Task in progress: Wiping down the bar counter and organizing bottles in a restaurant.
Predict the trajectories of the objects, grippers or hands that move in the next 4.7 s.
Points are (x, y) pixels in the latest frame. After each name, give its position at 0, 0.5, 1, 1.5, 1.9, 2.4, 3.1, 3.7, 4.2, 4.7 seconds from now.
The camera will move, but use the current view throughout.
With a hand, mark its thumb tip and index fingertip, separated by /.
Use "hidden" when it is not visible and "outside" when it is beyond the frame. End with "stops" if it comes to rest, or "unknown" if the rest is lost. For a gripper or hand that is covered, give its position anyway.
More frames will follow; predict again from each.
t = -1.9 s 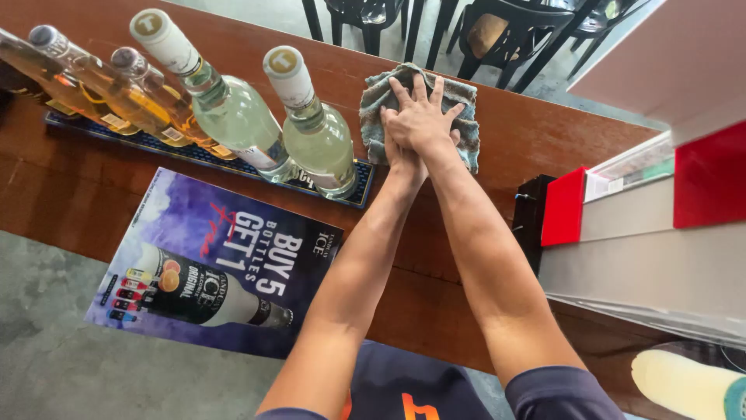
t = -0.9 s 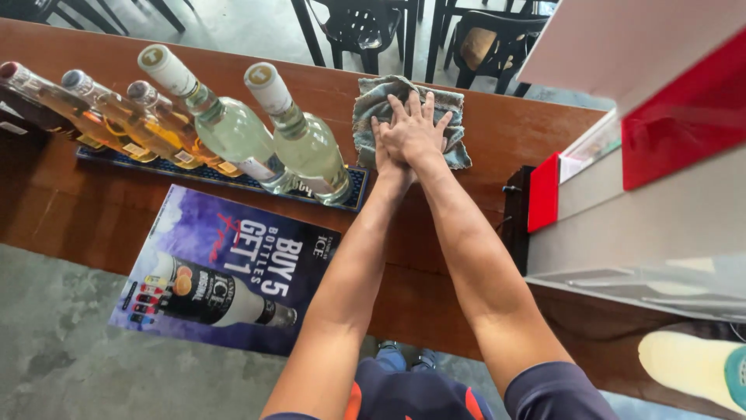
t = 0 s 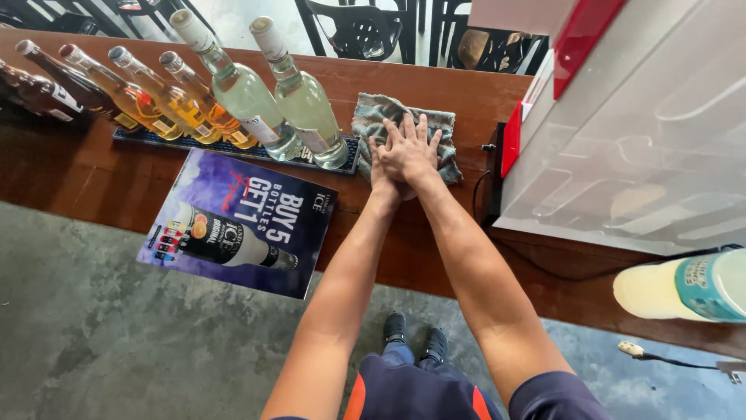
gray cleaning cloth: (406, 142) (398, 174) (394, 219) (402, 241) (408, 240) (410, 222) (421, 162) (424, 131) (422, 116) (422, 126)
left hand: (433, 165)/(421, 123) (413, 214)/(415, 167) (424, 266)/(420, 211) (406, 293)/(420, 248) (396, 258)/(399, 223) (402, 221)/(397, 192) (410, 161)/(410, 138) (412, 128)/(412, 107) (412, 112)/(410, 93) (417, 124)/(413, 100)
right hand: (377, 146)/(386, 118) (369, 180)/(384, 146) (375, 231)/(389, 194) (387, 262)/(405, 230) (402, 250)/(418, 221) (406, 220)/(415, 189) (416, 158)/(428, 131) (417, 127)/(430, 100) (414, 108)/(427, 85) (422, 123)/(432, 99)

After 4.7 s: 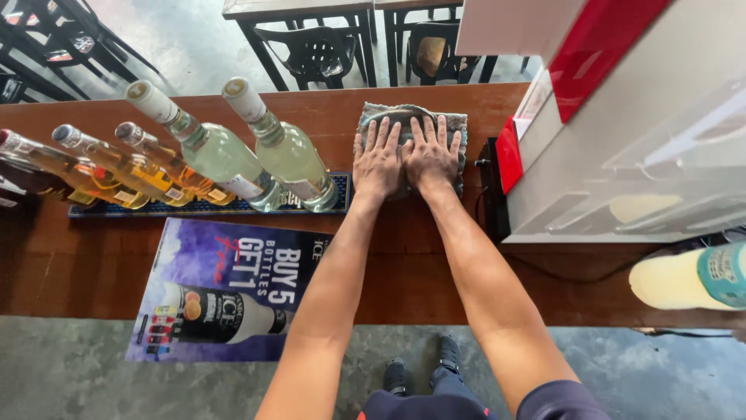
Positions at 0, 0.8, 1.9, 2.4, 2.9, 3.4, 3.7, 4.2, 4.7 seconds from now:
gray cleaning cloth: (410, 146) (414, 197) (420, 258) (426, 271) (425, 279) (427, 289) (428, 302) (429, 312) (442, 335)
purple promotional sign: (233, 292) (233, 292) (233, 292) (233, 292) (233, 292) (233, 292) (233, 292) (233, 292) outside
left hand: (405, 146)/(396, 121) (405, 197)/(395, 171) (408, 267)/(402, 236) (414, 286)/(407, 252) (412, 298)/(405, 262) (412, 317)/(405, 280) (410, 339)/(408, 302) (300, 346)/(320, 314) outside
right hand: (410, 143)/(415, 117) (410, 194)/(415, 164) (416, 256)/(423, 220) (420, 275)/(429, 238) (420, 285)/(429, 246) (423, 303)/(429, 268) (417, 334)/(425, 301) (438, 340)/(437, 323) (458, 362)/(456, 352)

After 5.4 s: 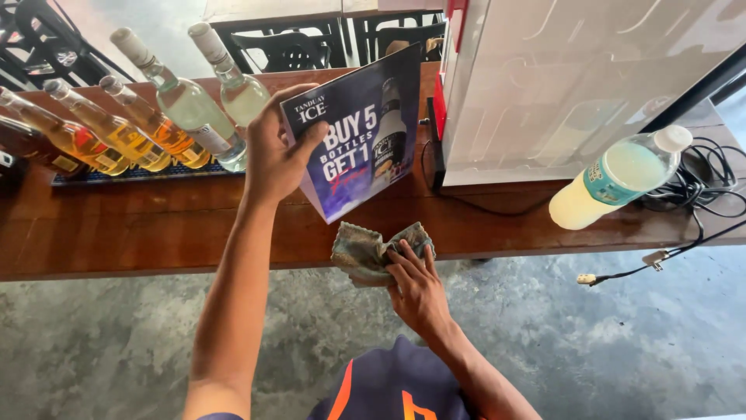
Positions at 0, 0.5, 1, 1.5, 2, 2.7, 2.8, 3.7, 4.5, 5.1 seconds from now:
gray cleaning cloth: (380, 253) (381, 248) (377, 231) (367, 218) (371, 214) (375, 227) (378, 229) (416, 239) (518, 232) (559, 250)
purple promotional sign: (359, 134) (362, 109) (373, 114) stops
left hand: (327, 122)/(316, 91) (323, 84)/(303, 40) (329, 97)/(306, 43) (341, 135)/(293, 92) (349, 179)/(314, 147) (406, 256)/(395, 222) (401, 252)/(396, 221) (455, 235)/(401, 240) (534, 224)/(490, 247) (584, 237)/(543, 251)
right hand: (393, 285)/(390, 269) (396, 283)/(391, 264) (374, 245)/(371, 213) (364, 225)/(362, 192) (364, 223)/(361, 189) (405, 259)/(398, 230) (408, 270)/(404, 249) (479, 245)/(473, 235) (679, 313)/(632, 286) (733, 336)/(698, 318)

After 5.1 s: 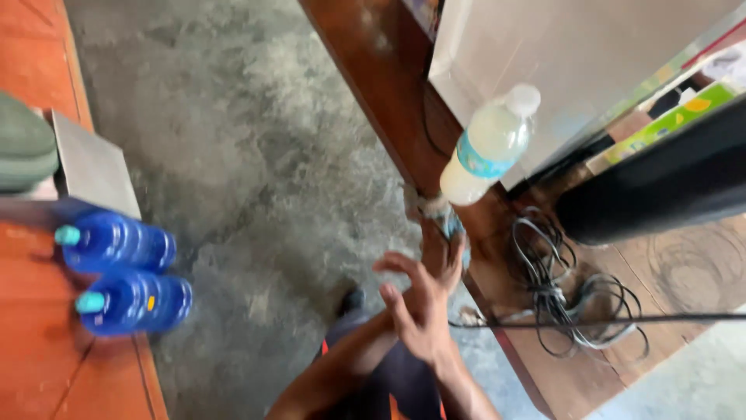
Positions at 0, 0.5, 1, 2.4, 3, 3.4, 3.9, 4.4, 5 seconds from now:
gray cleaning cloth: (438, 222) (435, 210) (410, 161) (406, 139) (400, 121) (399, 115) (400, 109) (397, 97) (391, 86)
left hand: (462, 238)/(431, 210) (460, 214)/(411, 181) (402, 144)/(403, 139) (381, 113)/(385, 132) (382, 115)/(385, 111) (381, 108)/(387, 106) (380, 102)/(381, 100) (378, 88)/(383, 95) (371, 78)/(373, 87)
right hand: (386, 288)/(391, 258) (379, 230)/(376, 203) (400, 203)/(404, 167) (386, 151)/(387, 122) (386, 139)/(383, 107) (384, 135)/(381, 100) (385, 127)/(380, 93) (380, 115)/(372, 81) (373, 106)/(364, 69)

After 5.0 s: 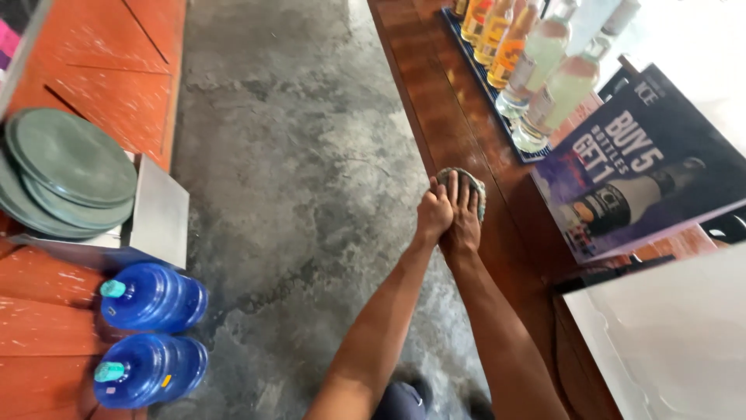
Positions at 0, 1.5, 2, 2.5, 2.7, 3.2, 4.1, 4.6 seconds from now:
gray cleaning cloth: (460, 195) (454, 159) (452, 154) (449, 147) (448, 145) (445, 137) (439, 128) (434, 126)
left hand: (441, 183)/(439, 188) (436, 151)/(436, 157) (433, 144)/(428, 150) (432, 140)/(429, 150) (432, 136)/(427, 141) (429, 129)/(425, 138) (423, 122)/(421, 134) (423, 118)/(417, 126)
right hand: (438, 210)/(439, 177) (433, 180)/(433, 144) (429, 172)/(430, 138) (422, 164)/(427, 129) (422, 159)/(427, 125) (418, 153)/(426, 119) (416, 143)/(420, 111) (413, 138)/(415, 110)

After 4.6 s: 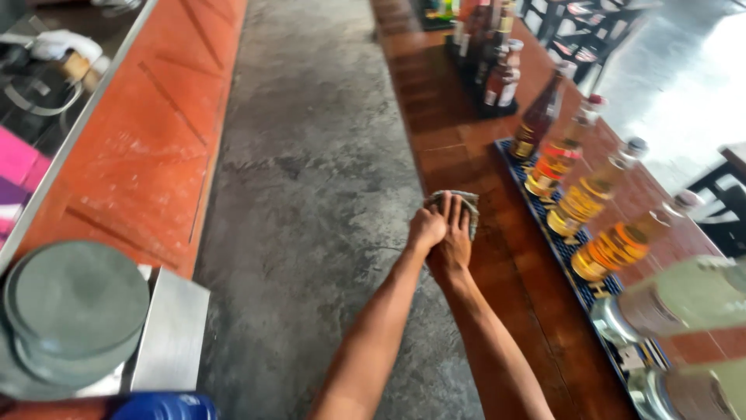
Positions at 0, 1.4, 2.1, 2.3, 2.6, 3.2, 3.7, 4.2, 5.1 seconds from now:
gray cleaning cloth: (452, 213) (451, 206) (453, 199) (452, 198) (450, 196) (449, 194) (447, 189) (447, 187) (445, 178)
left hand: (440, 203)/(435, 207) (439, 195)/(435, 193) (443, 190)/(440, 182) (441, 195)/(434, 190) (435, 186)/(431, 188) (434, 184)/(430, 187) (439, 174)/(432, 182) (438, 184)/(433, 177) (434, 166)/(429, 175)
right hand: (427, 229)/(430, 199) (426, 220)/(432, 191) (424, 216)/(431, 182) (420, 215)/(430, 181) (420, 215)/(429, 179) (419, 213)/(429, 178) (419, 205)/(430, 170) (421, 197)/(428, 166) (418, 190)/(427, 161)

